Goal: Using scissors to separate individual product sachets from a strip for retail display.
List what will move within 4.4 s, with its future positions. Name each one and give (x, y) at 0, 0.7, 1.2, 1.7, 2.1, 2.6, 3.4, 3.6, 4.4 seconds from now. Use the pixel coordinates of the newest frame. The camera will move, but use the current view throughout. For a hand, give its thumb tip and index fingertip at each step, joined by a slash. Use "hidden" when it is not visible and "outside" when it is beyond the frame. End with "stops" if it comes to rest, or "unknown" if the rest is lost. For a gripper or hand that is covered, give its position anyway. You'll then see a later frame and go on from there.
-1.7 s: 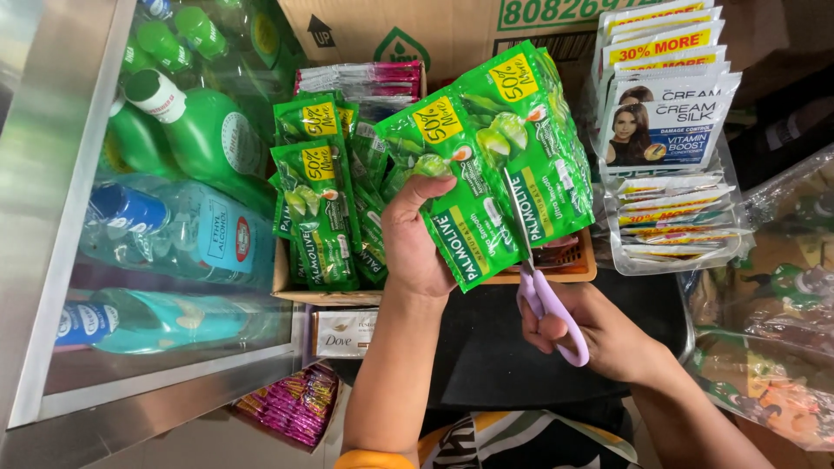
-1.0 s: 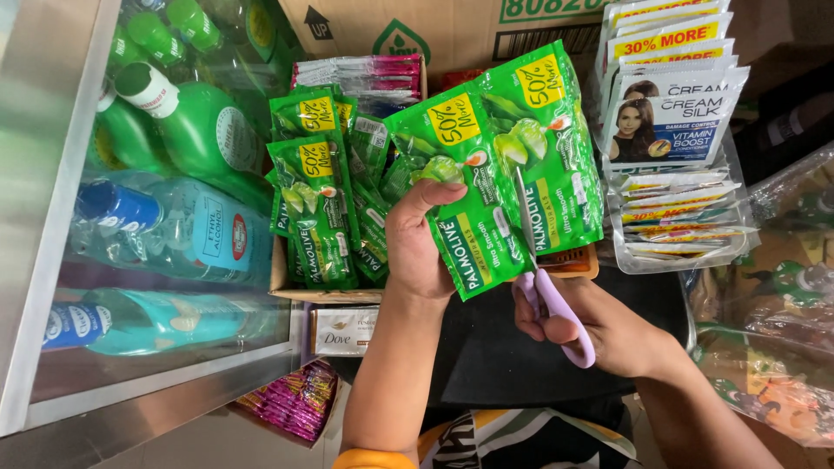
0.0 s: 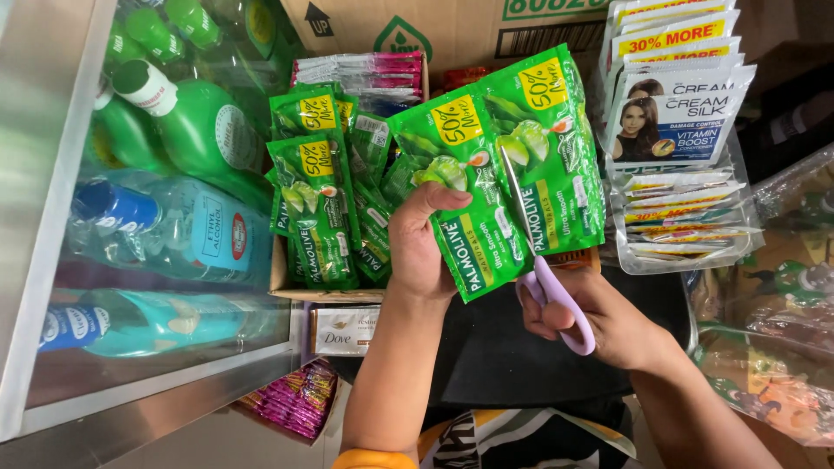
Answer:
lilac-handled scissors: (542, 268) (537, 259) (530, 251) (536, 252) (542, 244) (544, 215) (523, 208) (515, 214) (527, 198)
strip of green Palmolive sachets: (500, 169) (500, 171) (497, 174) (498, 175) (504, 172) (501, 154) (488, 156) stops
left hand: (456, 195)/(485, 164) (456, 203)/(488, 165) (454, 198)/(486, 161) (462, 205)/(490, 180) (468, 211)/(494, 182) (461, 203)/(485, 168) (455, 205)/(476, 178) (455, 201)/(472, 177) (464, 208)/(492, 184)
right hand: (544, 316)/(542, 321) (524, 309)/(528, 310) (520, 294)/(541, 307) (531, 295)/(536, 316) (546, 286)/(530, 309) (554, 252)/(547, 290) (523, 246)/(548, 287) (520, 261)/(526, 274) (535, 245)/(540, 262)

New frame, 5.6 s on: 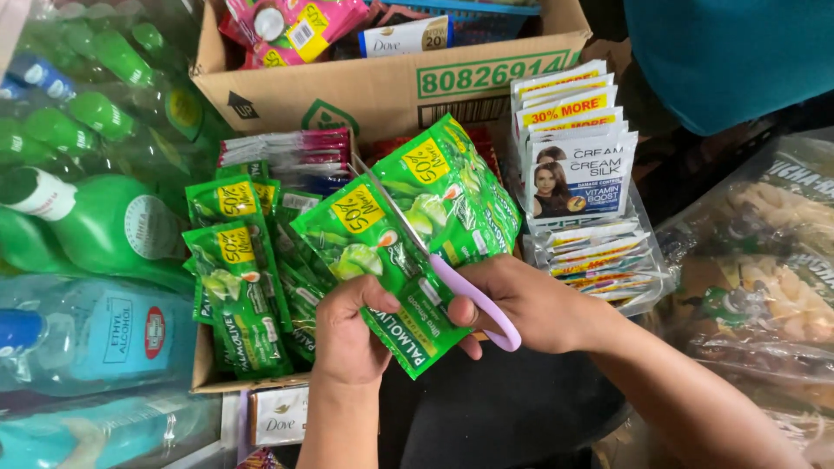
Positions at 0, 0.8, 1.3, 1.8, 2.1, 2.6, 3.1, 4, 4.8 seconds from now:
lilac-handled scissors: (438, 264) (435, 242) (429, 248) (434, 235) (436, 237) (283, 177) (510, 247) (503, 357) (499, 353)
strip of green Palmolive sachets: (414, 228) (414, 223) (406, 235) (413, 227) (452, 189) (436, 287) (402, 234) (424, 236) (419, 233)
green Palmolive sachet: hidden hidden hidden hidden (383, 250) (228, 214) (317, 208) stops
left hand: (384, 298)/(404, 268) (393, 282)/(393, 288) (390, 290)/(397, 291) (412, 294)/(425, 278) (399, 283)/(411, 283) (354, 249)/(370, 230) (414, 263)/(394, 218) (421, 257)/(425, 228) (413, 264)/(416, 229)
right hand: (446, 315)/(471, 337) (450, 299)/(463, 314) (437, 306)/(451, 317) (442, 288)/(458, 306) (421, 309)/(446, 297) (252, 231)/(279, 204) (489, 332)/(484, 286) (513, 408)/(522, 418) (493, 408)/(501, 409)

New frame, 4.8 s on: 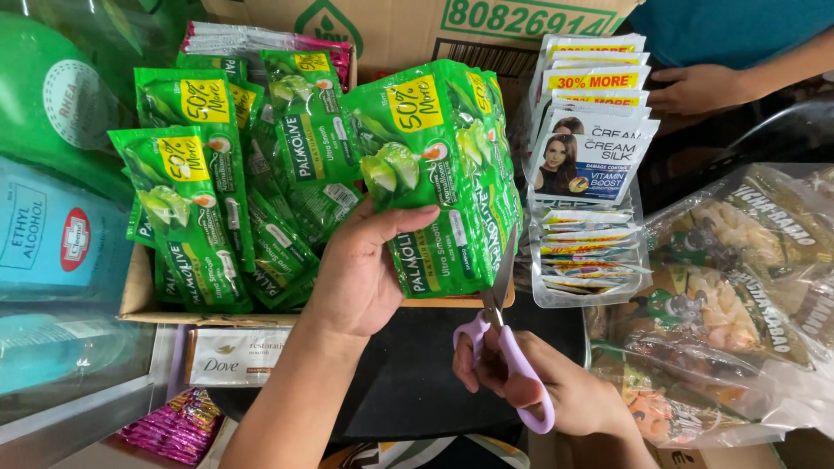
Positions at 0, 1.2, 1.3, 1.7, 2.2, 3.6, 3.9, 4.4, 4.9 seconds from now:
lilac-handled scissors: (496, 324) (487, 313) (486, 311) (484, 304) (484, 292) (568, 343) (528, 282) (491, 248) (484, 254)
strip of green Palmolive sachets: (437, 176) (441, 178) (436, 178) (437, 177) (432, 169) (455, 182) (457, 187) (446, 183) (448, 191)
left hand: (425, 211)/(430, 172) (450, 233)/(454, 193) (449, 237)/(451, 192) (445, 269)/(445, 198) (443, 266)/(441, 190) (435, 187)/(442, 150) (450, 195)/(453, 167) (433, 194)/(431, 168) (448, 204)/(448, 182)
right hand: (491, 382)/(483, 381) (499, 373)/(474, 368) (508, 371)/(473, 365) (517, 366)/(460, 354) (501, 353)/(476, 351) (614, 379)/(577, 399) (566, 341)/(547, 366) (512, 295)/(478, 319) (516, 308)/(468, 317)

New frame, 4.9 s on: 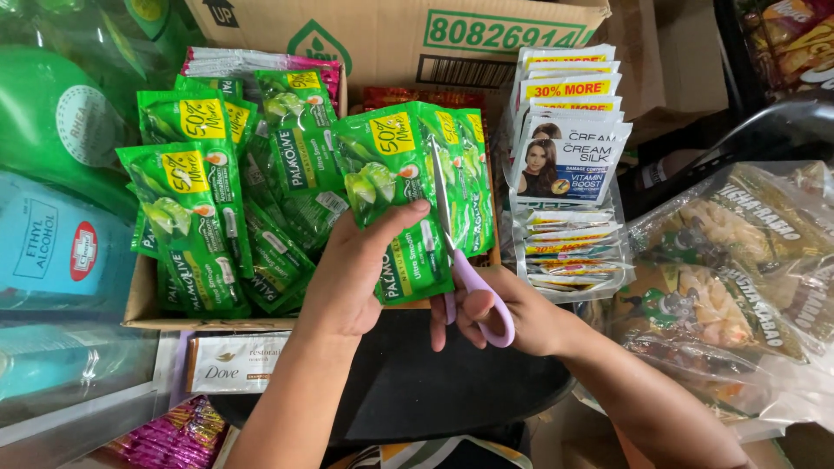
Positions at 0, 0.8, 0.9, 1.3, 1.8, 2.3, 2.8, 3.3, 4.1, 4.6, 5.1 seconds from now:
lilac-handled scissors: (455, 255) (452, 253) (451, 252) (452, 242) (449, 229) (451, 217) (442, 202) (437, 190) (467, 157) (378, 61) (634, 309)
strip of green Palmolive sachets: (417, 198) (416, 196) (416, 196) (419, 199) (418, 200) (424, 202) (420, 200) (420, 194) (443, 157) (437, 215) (449, 206)
green Palmolive sachet: hidden hidden hidden hidden hidden hidden hidden hidden (384, 209) (247, 114) (305, 121)
left hand: (415, 209)/(418, 190) (415, 206)/(408, 185) (417, 207)/(413, 185) (419, 210)/(417, 196) (418, 216)/(423, 204) (419, 216)/(429, 208) (417, 218)/(430, 214) (412, 220)/(421, 205) (403, 208)/(409, 196) (422, 233)/(375, 171) (472, 223)/(475, 201)
right hand: (482, 303)/(446, 318) (446, 299)/(445, 322) (444, 297)/(444, 322) (456, 280)/(442, 317) (471, 267)/(447, 315) (462, 250)/(439, 306) (454, 234)/(440, 291) (448, 221)/(452, 274) (417, 232)/(432, 229) (321, 69)/(339, 83) (576, 376)/(550, 346)

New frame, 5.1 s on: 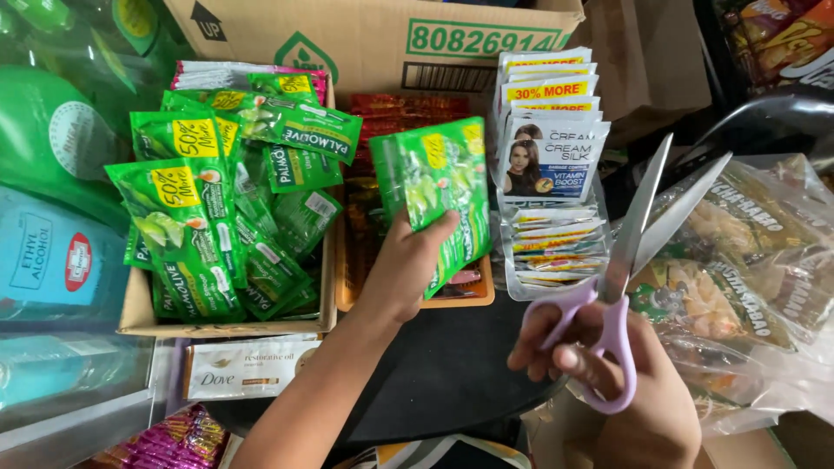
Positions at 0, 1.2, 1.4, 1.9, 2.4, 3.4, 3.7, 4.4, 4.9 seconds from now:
lilac-handled scissors: (612, 289) (479, 371) (464, 341) (452, 324) (448, 329) (436, 316) (439, 322) (442, 325) (439, 316)
strip of green Palmolive sachets: (437, 198) (424, 187) (424, 195) (416, 195) (415, 194) (404, 195) (406, 196) (395, 195) (392, 194)
left hand: (459, 214)/(462, 193) (393, 211)/(399, 176) (402, 232)/(403, 186) (397, 237)/(400, 194) (388, 242)/(392, 193) (369, 221)/(390, 192) stops
right hand: (558, 354)/(535, 329) (529, 440)/(440, 403) (507, 412)/(427, 375) (448, 373)/(442, 372) (461, 389)/(459, 382) (433, 367)/(452, 374) (434, 376)/(445, 370) (444, 378)/(457, 383) (438, 369)/(453, 378)

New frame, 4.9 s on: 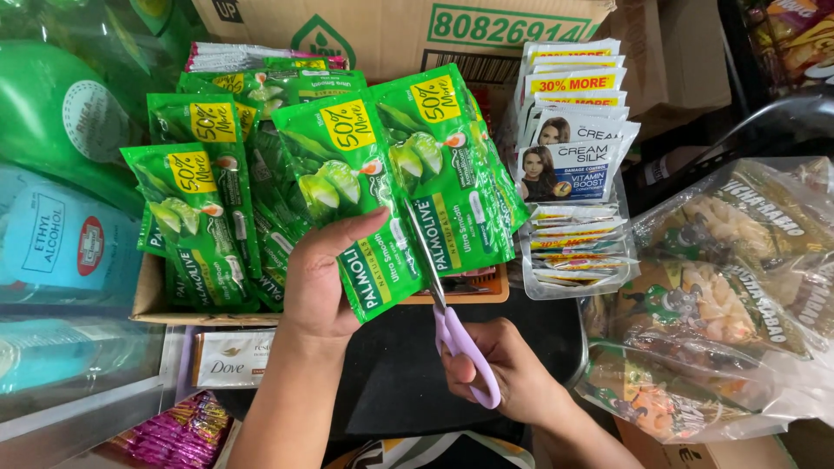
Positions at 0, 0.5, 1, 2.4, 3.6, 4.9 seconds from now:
lilac-handled scissors: (443, 310) (442, 299) (445, 291) (440, 265) (462, 351) (445, 218)
strip of green Palmolive sachets: (399, 185) (402, 184) (412, 194) (415, 191) (402, 197) (422, 190)
left hand: (377, 214)/(397, 184) (378, 213)/(399, 189) (388, 229)/(406, 201) (388, 239)/(405, 219) (369, 235)/(390, 232) (410, 251)/(433, 237)
right hand: (440, 363)/(456, 373) (437, 353)/(452, 361) (436, 339)/(446, 350) (430, 314)/(448, 336) (474, 405)/(482, 419) (483, 244)/(440, 302)

